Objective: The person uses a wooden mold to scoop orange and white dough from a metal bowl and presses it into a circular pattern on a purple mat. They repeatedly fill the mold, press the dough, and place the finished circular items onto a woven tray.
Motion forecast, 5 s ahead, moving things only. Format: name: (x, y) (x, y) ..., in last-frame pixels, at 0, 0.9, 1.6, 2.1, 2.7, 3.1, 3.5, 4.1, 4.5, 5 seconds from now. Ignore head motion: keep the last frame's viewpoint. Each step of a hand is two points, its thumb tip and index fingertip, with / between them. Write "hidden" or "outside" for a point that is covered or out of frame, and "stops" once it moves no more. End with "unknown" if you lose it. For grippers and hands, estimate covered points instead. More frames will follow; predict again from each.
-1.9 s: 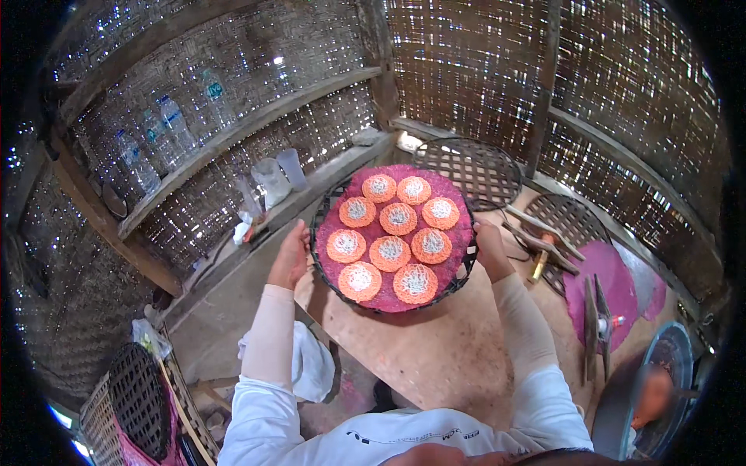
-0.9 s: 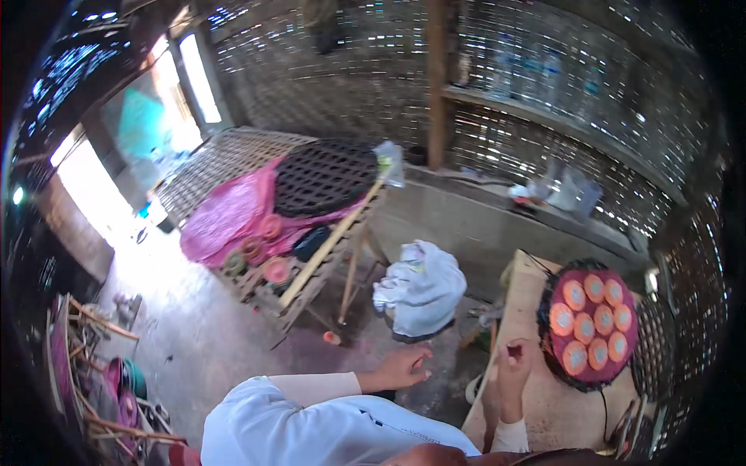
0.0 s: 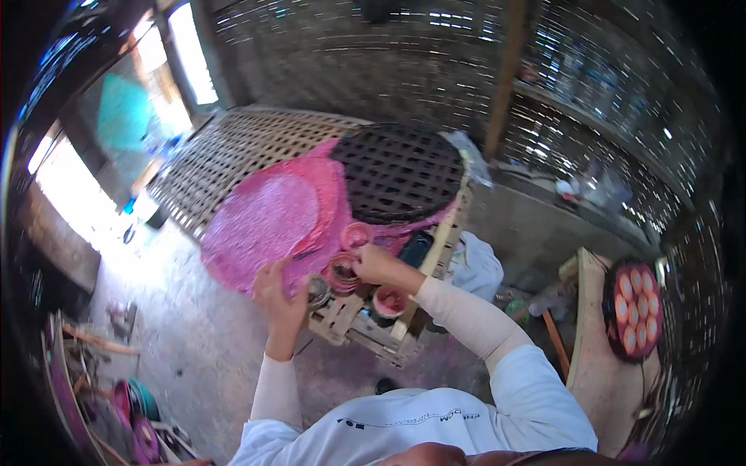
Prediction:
small rose-red cup: (343, 276) (626, 260) stops
small bright pink cup: hidden (624, 259) (655, 282) stops
small brown cup: hidden hidden (654, 285) (652, 287) (642, 350) (641, 348) (648, 340) stops
small dark red cup: (343, 269) (628, 257) (657, 284) (654, 286) (643, 351) (642, 349) (649, 340) (644, 327) (609, 324) (616, 322)
left hand: (306, 281)/(284, 259) (540, 291)/(541, 281) (582, 245)/(583, 242) (594, 250)/(596, 247) (588, 253)/(591, 250) (580, 275)/(584, 270) (574, 289)/(577, 283) (571, 298)/(573, 290) (565, 300)/(569, 292) (568, 302)/(567, 298)
right hand: (353, 262)/(356, 261) (629, 260)/(628, 255) (659, 288)/(659, 289) (657, 291)/(658, 290) (649, 352)/(649, 355) (648, 352)/(647, 353) (654, 346)/(654, 346) (651, 329)/(652, 327) (621, 324)/(620, 321) (634, 313)/(630, 316)

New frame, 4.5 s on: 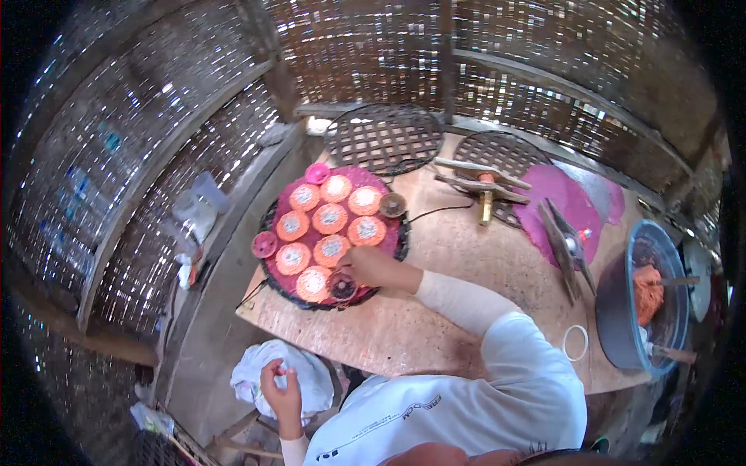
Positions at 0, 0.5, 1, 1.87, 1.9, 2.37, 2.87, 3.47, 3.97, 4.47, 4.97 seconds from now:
round black woven tray: outside outside outside outside outside (183, 420) (408, 399) (488, 345) (494, 347) (486, 339) (496, 325)
round purple mat: hidden hidden hidden hidden hidden outside hidden (504, 338) (486, 329) (500, 344) (498, 324)
left hand: (292, 372)/(282, 364) (290, 391)/(285, 389) outside unknown
right hand: (346, 272)/(342, 269) (325, 290)/(331, 286) (238, 443)/(237, 438) (153, 457)/(139, 444) (149, 457)/(134, 444) (217, 403)/(210, 388) (461, 391)/(467, 379) (509, 344)/(518, 328) (547, 331)/(539, 330) (541, 354)/(548, 343) (566, 359)/(569, 357)

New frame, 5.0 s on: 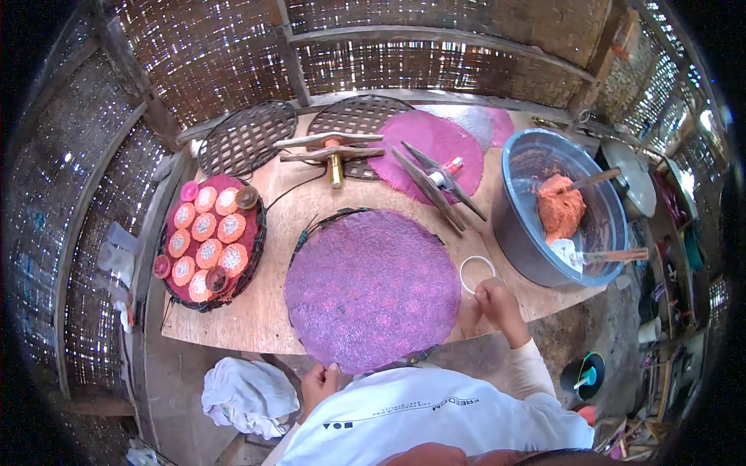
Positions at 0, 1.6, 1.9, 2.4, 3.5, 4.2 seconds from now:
white plastic ring: (477, 275) (343, 302) (343, 302) (347, 300) (336, 312) (336, 312)
wooden press mold with brass barrel: (333, 155) (314, 191) (321, 275) (384, 254) (316, 304) (332, 303)
pale wooden press plunger: (330, 139) (307, 158) (328, 257) (403, 242) (324, 290) (340, 289)
left hand: (333, 366)/(330, 379) (313, 263)/(277, 234) (362, 279)/(347, 245) (334, 293)/(329, 275) (233, 257)/(250, 272) (262, 262)/(270, 276)
right hand: (479, 295)/(482, 291) (354, 191)/(368, 156) (384, 293)/(378, 252) (424, 301)/(419, 288) (364, 289)/(392, 311) (372, 290)/(420, 301)

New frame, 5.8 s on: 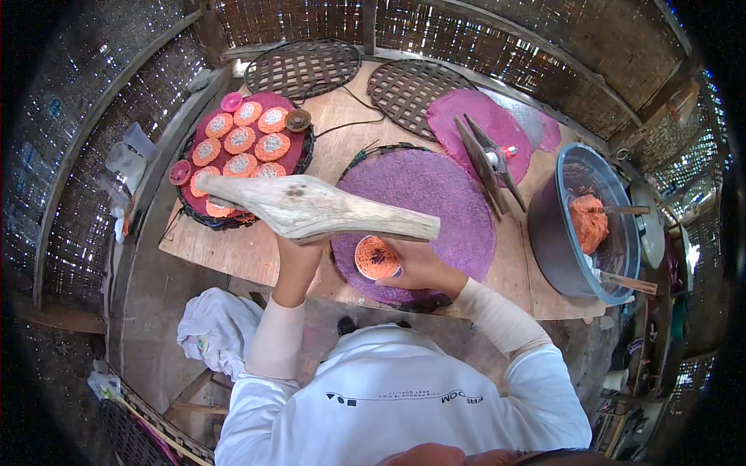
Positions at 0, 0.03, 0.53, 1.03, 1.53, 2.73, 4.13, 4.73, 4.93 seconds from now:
white plastic ring: (378, 257) (377, 258) (429, 251) hidden hidden (421, 267) stops
wooden press mold with brass barrel: (303, 236) (303, 236) (294, 242) (379, 251) (416, 263) (511, 263) (450, 203) (449, 206) (467, 195)
pale wooden press plunger: (305, 207) (303, 208) (296, 216) (417, 267) (496, 308) (541, 169) (475, 148) (475, 162) (486, 156)
wooden spatula with orange dough on it: (624, 210) (624, 210) (624, 210) (624, 210) (624, 210) (611, 205) (608, 207) (591, 207) (600, 223)
left hand: (336, 228)/(317, 203) (335, 229)/(315, 204) (325, 226)/(310, 207) (443, 269)/(460, 260) (399, 289)/(414, 260) (523, 210)/(515, 180) (463, 181)/(442, 144) (458, 169)/(449, 152) (480, 169)/(473, 153)
right hand: (382, 283)/(377, 235) (383, 283)/(378, 234) (425, 274)/(434, 220) (529, 183)/(509, 163) (465, 324)/(497, 262) (593, 201)/(596, 199) (588, 212)/(590, 214) (579, 205)/(581, 207) (589, 217)/(590, 218)

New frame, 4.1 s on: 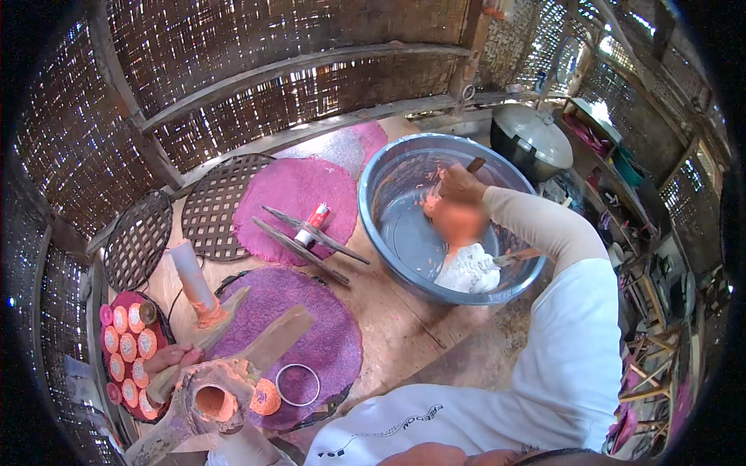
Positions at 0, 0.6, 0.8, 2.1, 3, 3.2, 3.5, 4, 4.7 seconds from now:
wooden press mold with brass barrel: (213, 400) (227, 387) (236, 365) (217, 280) (205, 264) (137, 302) (126, 350) (191, 314) (263, 400)
pale wooden press plunger: (209, 327) (226, 329) (229, 317) (190, 286) (178, 267) (194, 303) (234, 353) (325, 342) (254, 390)
wooden spatula with orange dough on it: (462, 178) (443, 192) (459, 208) (299, 350) (291, 364) (420, 217) (494, 215) (496, 231) (496, 231)
left hand: (217, 368)/(176, 360) (213, 351)/(196, 345) (232, 334)/(215, 327) (227, 278)/(224, 266) (204, 259)/(188, 261) (162, 288)/(152, 283) (142, 346)/(139, 322) (192, 323)/(193, 298) (305, 411)/(284, 388)
right hand: (447, 194)/(453, 193) (434, 194)/(439, 192) (448, 203)/(452, 201) (386, 317)/(383, 291) (359, 333)/(350, 317) (462, 228)/(461, 221) (473, 200)/(474, 201) (340, 312)/(290, 330) (293, 434)/(246, 364)

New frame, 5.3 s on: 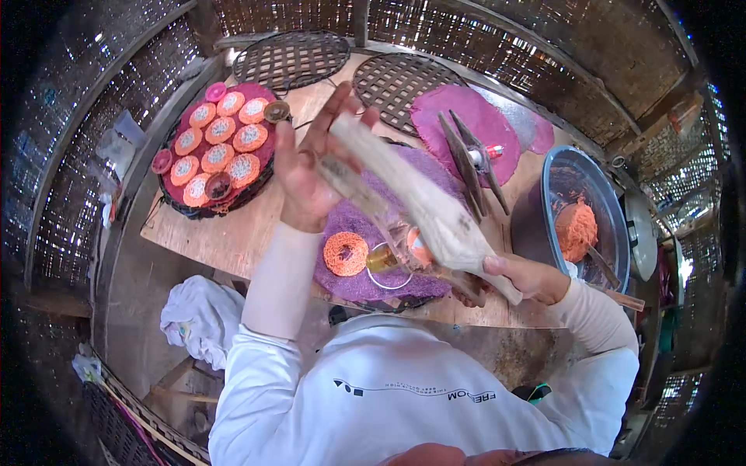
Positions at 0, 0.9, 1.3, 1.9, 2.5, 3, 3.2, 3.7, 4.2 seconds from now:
white plastic ring: (389, 267) (389, 267) (389, 267) (389, 267) (390, 266) (388, 267) (431, 250) (426, 259) (393, 282)
wooden press mold with brass barrel: (399, 241) (392, 257) (403, 251) (396, 259) (349, 232) (310, 232) (301, 232) (285, 218) (225, 210)
pale wooden press plunger: (441, 221) (416, 245) (424, 239) (412, 247) (350, 193) (305, 193) (296, 193) (276, 178) (198, 179)
orange dough round: (345, 254) (345, 254) (345, 254) (345, 254) (345, 254) (345, 254) (345, 254) (345, 254) (329, 220)
orange dough round: hidden (389, 267) (389, 267) (389, 267) (389, 267) (389, 267) (389, 267) (389, 267) (354, 259)
left hand: (284, 128)/(348, 94) (312, 172)/(330, 189) (322, 165)/(333, 187) (307, 176)/(325, 191) (381, 233)/(366, 200) (333, 235)/(320, 204) (322, 223)/(312, 206) (312, 210)/(293, 189) (247, 198)/(226, 182)
right hand: (482, 259)/(452, 284) (447, 256)/(450, 291) (451, 251)/(472, 276) (438, 261)/(468, 287) (397, 290)/(397, 241) (394, 290)/(399, 240) (426, 276)/(439, 219) (463, 223)/(469, 219) (468, 246)/(446, 243)

